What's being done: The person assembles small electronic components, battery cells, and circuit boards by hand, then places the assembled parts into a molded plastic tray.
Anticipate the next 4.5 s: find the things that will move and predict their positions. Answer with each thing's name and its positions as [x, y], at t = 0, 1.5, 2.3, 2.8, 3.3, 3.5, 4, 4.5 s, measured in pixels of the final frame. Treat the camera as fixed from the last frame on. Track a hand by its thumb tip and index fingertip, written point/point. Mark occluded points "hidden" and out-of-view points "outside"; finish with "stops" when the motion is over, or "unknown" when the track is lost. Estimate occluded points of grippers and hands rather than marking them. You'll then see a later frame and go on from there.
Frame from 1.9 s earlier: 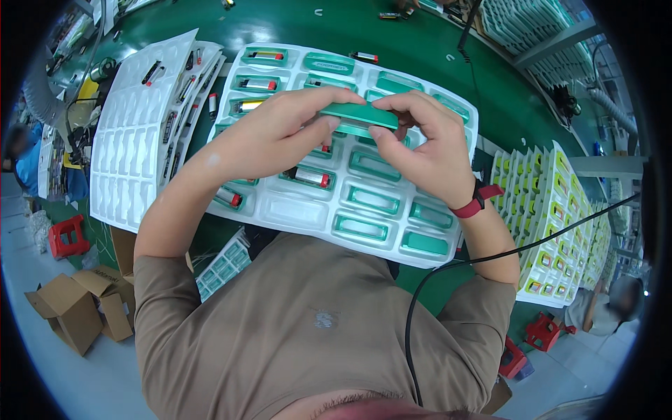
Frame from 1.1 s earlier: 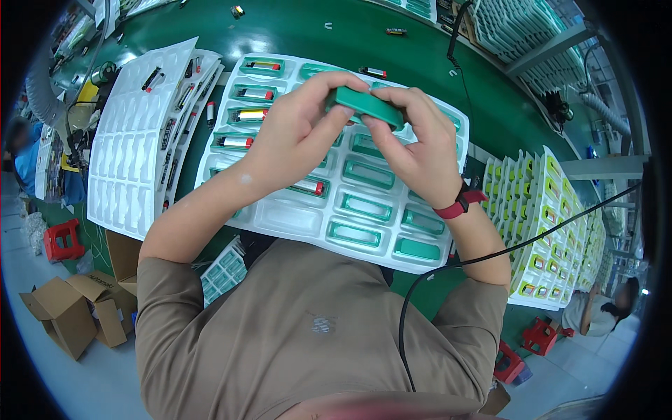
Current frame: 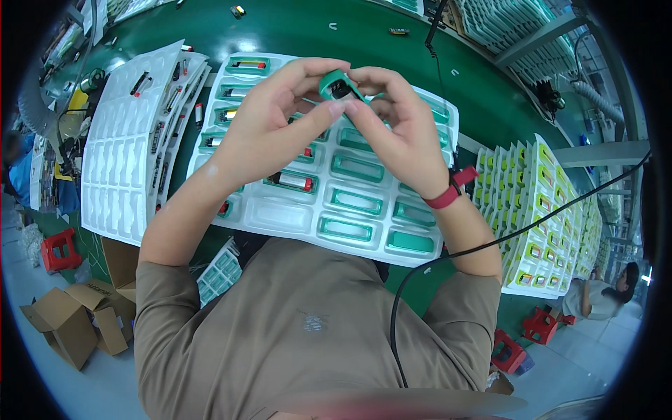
green casing with battery module: [342, 92] [368, 147] [345, 166] [309, 163] [275, 220] [276, 227] [282, 223] [282, 223]
battery cell with circuit board: [399, 31] [399, 31] [399, 31] [399, 31] [399, 31] [399, 31] [431, 56] [438, 70]
left hand: [333, 107]/[343, 65] [353, 149]/[353, 128] [324, 174]/[320, 139] [277, 164]/[305, 156] [264, 220]/[275, 210] [265, 229]/[273, 220] [245, 198]/[250, 178] [359, 87]/[370, 80]
right hand: [353, 109]/[355, 82] [373, 139]/[372, 137] [389, 173]/[430, 181] [351, 181]/[359, 155] [444, 103]/[436, 82] [435, 101]/[433, 93] [449, 60]/[450, 62] [459, 104]/[458, 95]

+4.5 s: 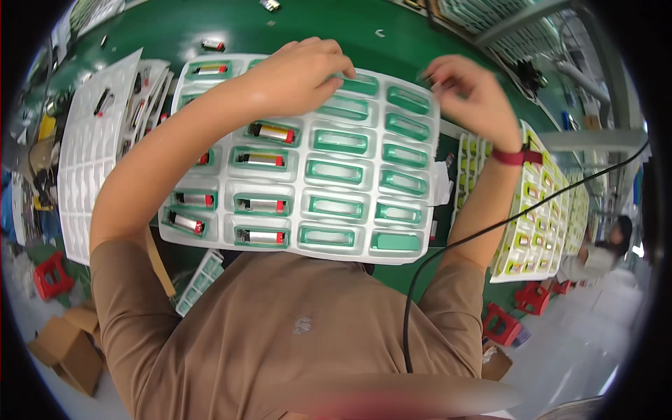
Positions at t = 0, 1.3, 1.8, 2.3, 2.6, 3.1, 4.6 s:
green plastic casing: [355, 83] [337, 85] [347, 75] [350, 73] [356, 81] [361, 82] [373, 59]
battery cell with circuit board: [428, 79] [431, 79] [377, 88] [430, 68] [412, 80] [365, 79] hidden
left hand: [332, 83]/[344, 74] [341, 49]/[340, 75] [340, 38]/[350, 62] [335, 53]/[354, 59] [339, 50]/[362, 62] [338, 38]/[367, 55] [339, 49]/[372, 31]
right hand: [443, 95]/[441, 86] [429, 104]/[431, 76] [399, 102]/[402, 89] [439, 89]/[443, 74] [435, 97]/[438, 83] [395, 101]/[390, 85] [388, 77]/[385, 47]

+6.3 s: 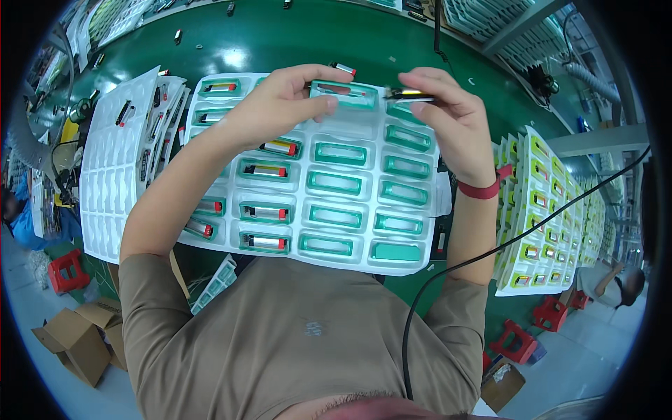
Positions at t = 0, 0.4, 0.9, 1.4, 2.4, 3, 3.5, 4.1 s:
green plastic casing: [344, 96] [359, 99] [353, 99] [355, 97] [346, 128] [353, 128] stops
green plastic casing: [340, 153] [340, 153] [340, 153] [340, 153] [340, 153] [342, 128] [338, 107] [340, 103]
battery cell with circuit board: [412, 96] [360, 97] [353, 99] [352, 110] [350, 129] stops
battery cell with circuit board: [342, 69] [342, 69] [342, 69] [342, 69] [384, 77] [424, 61] [336, 107] [329, 107]
left hand: [333, 103]/[347, 77] [333, 109]/[360, 88] [343, 101]/[362, 88] [330, 101]/[348, 81] [333, 121]/[336, 116] [329, 142]/[331, 132] [313, 85]/[342, 89] [315, 81]/[346, 88]
right hand: [416, 102]/[407, 77] [383, 108]/[376, 94] [380, 116]/[368, 103] [373, 112]/[372, 92] [390, 79]/[391, 68] [427, 73]/[422, 67] [374, 121]/[360, 103] [377, 117]/[360, 101]

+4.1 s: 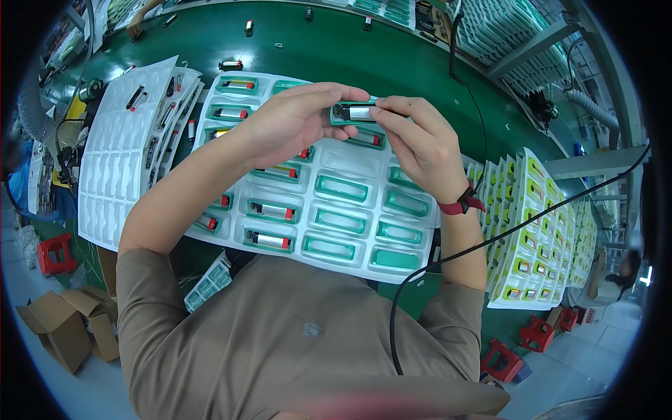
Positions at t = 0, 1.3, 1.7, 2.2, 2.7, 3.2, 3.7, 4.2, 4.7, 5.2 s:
green plastic casing: [358, 112] [372, 112] [377, 118] [368, 132] [396, 88] [411, 83] [395, 114] [383, 123] [372, 140] [342, 168]
battery cell with circuit board: [357, 112] hidden hidden hidden hidden [408, 76] hidden hidden hidden [344, 170]
left hand: [338, 88]/[364, 99] [341, 111]/[372, 96] [346, 112]/[371, 98] [341, 131]/[363, 114] [381, 85]/[395, 67] [410, 80]/[424, 60] [368, 126]/[401, 82] [348, 140]/[376, 76] [337, 137]/[357, 113] [324, 162]/[326, 156]
right hand: [390, 129]/[378, 112] [393, 128]/[401, 110] [389, 132]/[392, 110] [382, 147]/[379, 120] [395, 108]/[402, 91] [412, 88]/[411, 78] [405, 125]/[416, 102] [399, 144]/[403, 121] [407, 152]/[408, 128] [431, 72]/[428, 61]

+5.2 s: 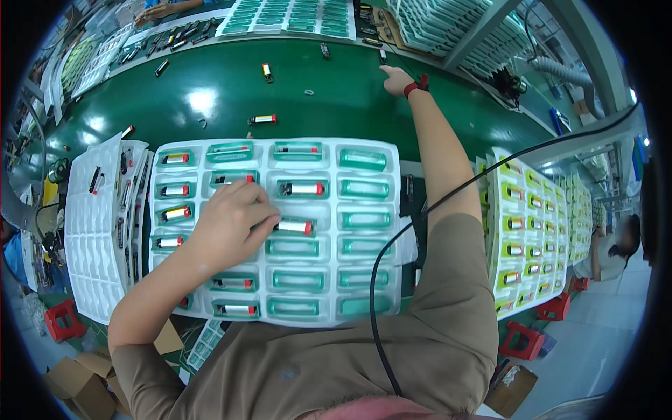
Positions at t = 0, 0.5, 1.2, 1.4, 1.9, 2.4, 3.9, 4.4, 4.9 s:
green plastic casing: [292, 248] [292, 248] [298, 234] [279, 186] [293, 181] [291, 179] [305, 186] [311, 175] [317, 189]
battery cell with circuit board: [383, 57] [366, 70] [376, 149] [333, 198] [269, 220] [210, 251] hidden [279, 231] [294, 219]
left hand: [270, 223]/[270, 217] [277, 228]/[277, 216] [278, 243]/[284, 223] [254, 174]/[278, 166] [265, 170]/[298, 160] [271, 163]/[303, 156] [277, 193]/[296, 168] [293, 193]/[310, 149] [297, 205]/[317, 150]
right hand: [382, 80]/[377, 67] [388, 64]/[391, 61] [395, 128]/[368, 98] [358, 165]/[347, 124] [331, 193]/[327, 185] [331, 191]/[321, 183] [307, 203]/[312, 181] [312, 192]/[315, 174] [308, 197]/[307, 170]

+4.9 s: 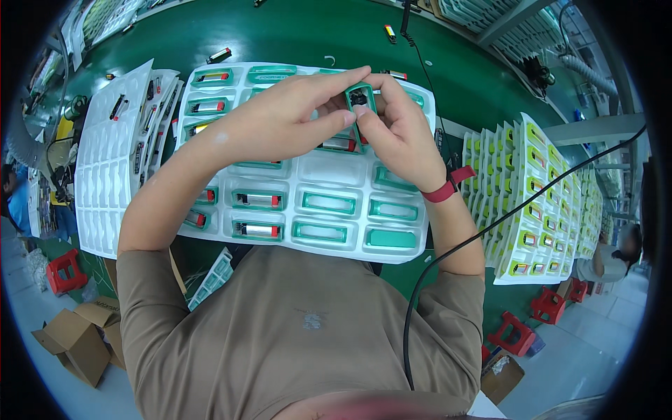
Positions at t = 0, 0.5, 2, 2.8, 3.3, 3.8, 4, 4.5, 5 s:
green plastic casing: [363, 110] [351, 100] [329, 167] stops
green plastic casing: [328, 204] [328, 204] [322, 194] [349, 119] [350, 119] [354, 115] [352, 120] [353, 114] [357, 120]
battery cell with circuit board: [361, 103] [348, 102] [329, 167] stops
battery cell with circuit board: [396, 75] [396, 75] [438, 97] [349, 117] [351, 118] [359, 126] [358, 129] [358, 120] [355, 130]
left hand: [347, 115]/[369, 72] [334, 103]/[347, 85] [300, 195]/[311, 189] [330, 93]/[361, 101] [335, 95]/[366, 104] [338, 126]/[356, 102] [339, 128]/[358, 107] [342, 115]/[362, 98] [343, 129]/[360, 110]
right hand: [355, 113]/[356, 91] [369, 121]/[370, 93] [434, 114]/[429, 108] [382, 129]/[376, 116] [382, 138]/[370, 122] [371, 144]/[373, 109] [373, 147]/[371, 111] [388, 126]/[377, 100] [372, 134]/[373, 109]

